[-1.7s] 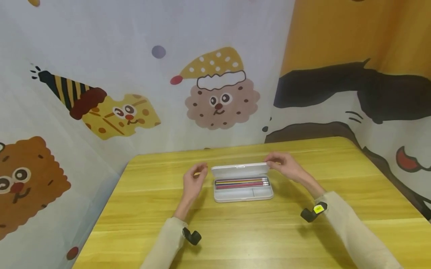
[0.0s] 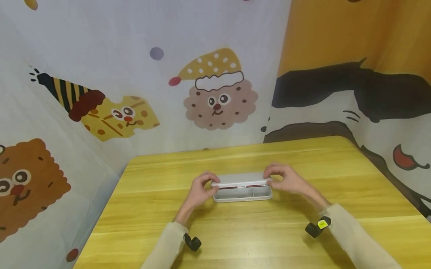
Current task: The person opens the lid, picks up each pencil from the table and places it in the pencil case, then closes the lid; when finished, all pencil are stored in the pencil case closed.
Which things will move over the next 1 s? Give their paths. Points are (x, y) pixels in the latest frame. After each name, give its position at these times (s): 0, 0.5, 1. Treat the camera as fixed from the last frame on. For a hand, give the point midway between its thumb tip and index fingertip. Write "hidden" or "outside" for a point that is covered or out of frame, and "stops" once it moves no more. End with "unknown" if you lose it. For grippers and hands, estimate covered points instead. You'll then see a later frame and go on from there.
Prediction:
left hand: (219, 186) (222, 194) (222, 198)
right hand: (267, 182) (268, 189) (268, 193)

